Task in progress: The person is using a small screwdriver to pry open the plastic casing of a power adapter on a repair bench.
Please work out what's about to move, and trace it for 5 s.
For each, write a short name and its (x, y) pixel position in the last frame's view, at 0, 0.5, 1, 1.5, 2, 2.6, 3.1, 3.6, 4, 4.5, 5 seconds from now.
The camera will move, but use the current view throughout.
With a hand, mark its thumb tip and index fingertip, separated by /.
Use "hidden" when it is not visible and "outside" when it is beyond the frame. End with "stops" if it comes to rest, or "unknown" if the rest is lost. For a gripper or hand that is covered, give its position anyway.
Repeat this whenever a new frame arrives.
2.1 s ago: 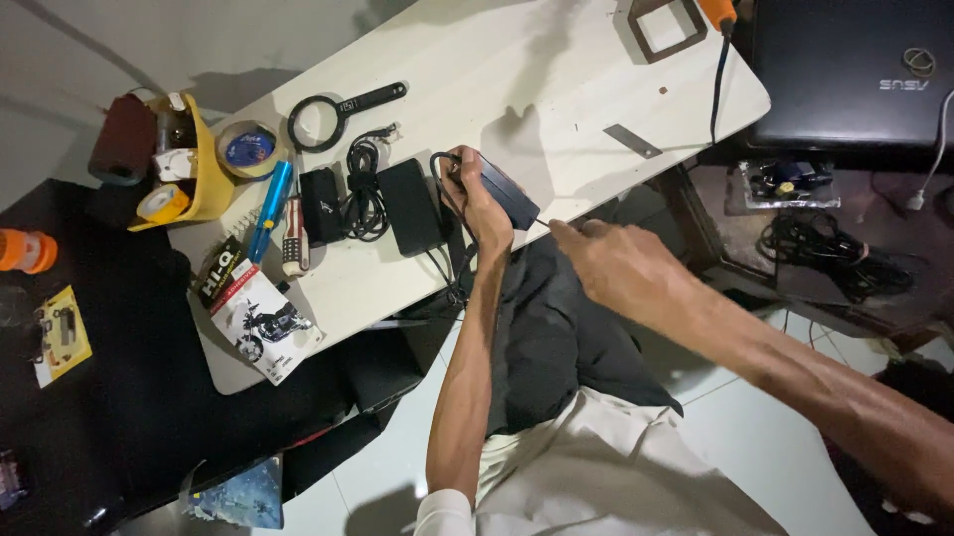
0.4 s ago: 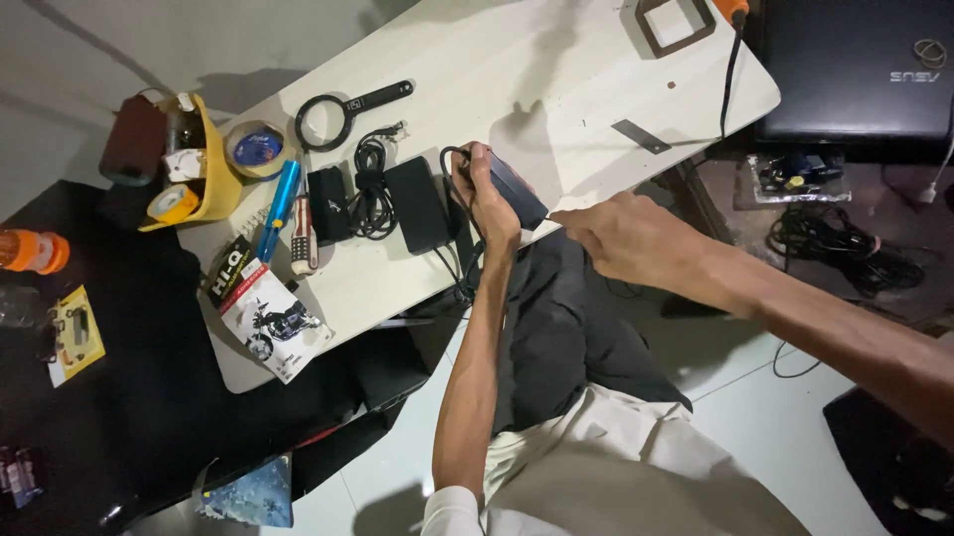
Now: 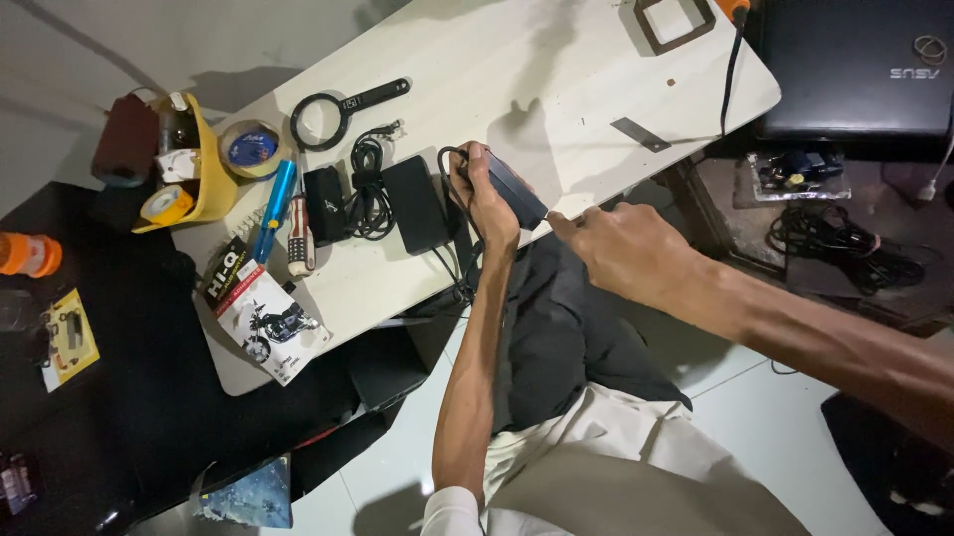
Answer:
left hand: (487, 143)/(501, 152) (488, 147)/(494, 146) (488, 139)/(488, 139) (484, 142)/(499, 149) (474, 146)/(499, 149) (464, 155)/(495, 144) (474, 150)/(491, 140) (477, 148)/(495, 142) (480, 148)/(483, 142) (514, 163)/(487, 150) (470, 155)/(491, 153)
right hand: (594, 248)/(567, 225) (591, 245)/(565, 224) (596, 237)/(561, 216) (610, 250)/(569, 219) (613, 252)/(570, 217) (609, 252)/(567, 216) (608, 244)/(571, 213) (583, 220)/(558, 198) (576, 214)/(551, 201) (562, 210)/(545, 194) (560, 202)/(560, 197)

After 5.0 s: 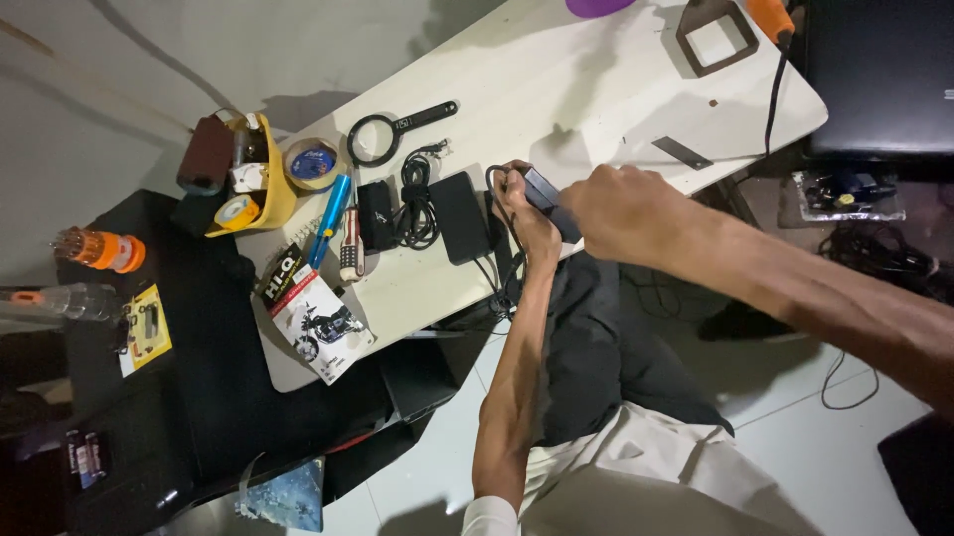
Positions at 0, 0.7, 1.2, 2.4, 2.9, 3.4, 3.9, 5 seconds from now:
small black-handled screwdriver: hidden (581, 206) (605, 207) (564, 207) (570, 199) (577, 196) stops
left hand: (507, 172)/(526, 170) (516, 174)/(534, 172) (523, 155)/(521, 158) (486, 164)/(517, 146) (518, 174)/(529, 159) (536, 178)/(545, 170) (543, 179)/(549, 167) (540, 183)/(552, 188)
right hand: (591, 217)/(591, 214) (593, 209)/(598, 212) (633, 211)/(646, 215) (539, 216)/(559, 200) (537, 211)/(562, 188) (547, 210)/(565, 200) (550, 211)/(561, 208) (552, 201)/(556, 198)

